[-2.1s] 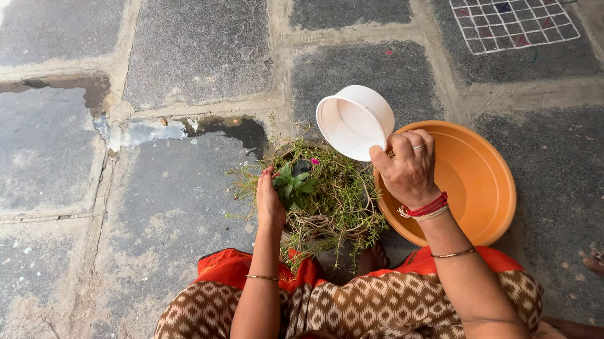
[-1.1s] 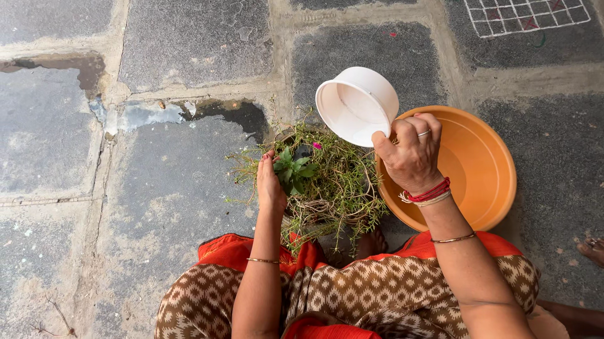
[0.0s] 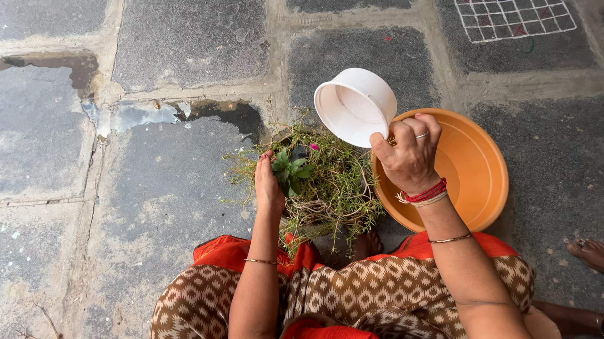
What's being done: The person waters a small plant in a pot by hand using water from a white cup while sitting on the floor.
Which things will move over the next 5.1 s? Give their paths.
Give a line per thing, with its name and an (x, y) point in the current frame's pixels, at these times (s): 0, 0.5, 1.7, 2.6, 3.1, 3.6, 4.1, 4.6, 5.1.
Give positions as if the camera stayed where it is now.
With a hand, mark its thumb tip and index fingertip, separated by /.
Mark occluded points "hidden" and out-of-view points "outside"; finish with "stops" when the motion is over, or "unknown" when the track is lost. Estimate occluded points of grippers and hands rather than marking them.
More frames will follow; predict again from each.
white plastic cup: (355, 107) (356, 106) (352, 108) (355, 106) (352, 107) (346, 108) (346, 107) (349, 98) (413, 127)
left hand: (261, 156)/(271, 150) (263, 155)/(272, 150) (260, 156)/(271, 151) (262, 157)/(272, 152) (262, 158)/(273, 152) (263, 153)/(273, 148) (263, 152)/(272, 146) (262, 151)/(270, 143) (297, 142)/(293, 132)
right hand: (375, 134)/(372, 132) (377, 133)/(375, 132) (373, 135)/(370, 131) (373, 134)/(373, 134) (372, 133)/(370, 132) (370, 136)/(367, 135) (369, 132)/(364, 133) (361, 131)/(368, 123) (415, 148)/(427, 140)

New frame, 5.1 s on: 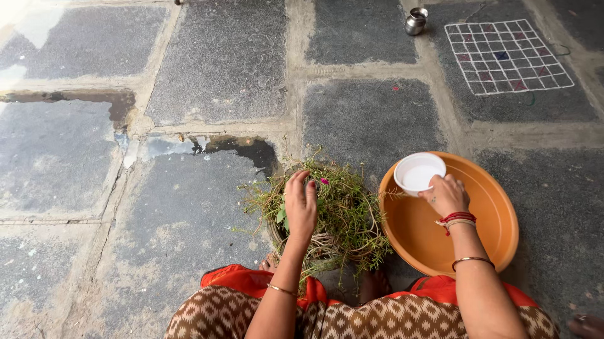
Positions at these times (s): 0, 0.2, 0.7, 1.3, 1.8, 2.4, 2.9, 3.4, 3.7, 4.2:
white plastic cup: (419, 174) (413, 207) (406, 227) (417, 182) (393, 150) (370, 155) stops
left hand: (310, 182)/(306, 172) (339, 181)/(335, 171) (353, 188)/(349, 177) (332, 181)/(328, 172) (308, 182)/(306, 174) (305, 183)/(304, 175) (309, 183)/(308, 176) (311, 182)/(310, 174) (312, 181)/(311, 175) (300, 181)/(295, 176)
right hand: (421, 194)/(432, 187) (416, 217)/(425, 212) (413, 242)/(415, 231) (415, 202)/(426, 200) (399, 178)/(411, 170) (374, 184)/(391, 172) stops

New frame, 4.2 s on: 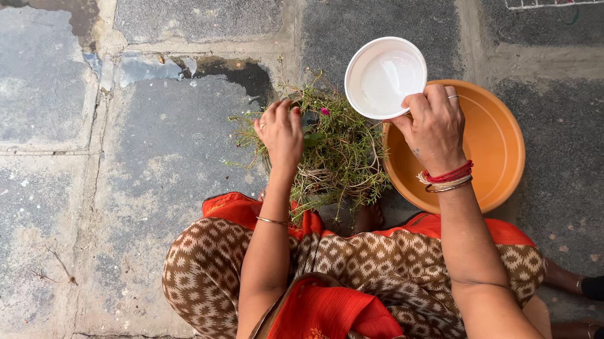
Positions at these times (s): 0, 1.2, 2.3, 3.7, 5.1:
left hand: (297, 108)/(292, 101) (264, 121)/(281, 119) (269, 117)/(284, 113) (281, 115)/(296, 110) (278, 122)/(295, 114)

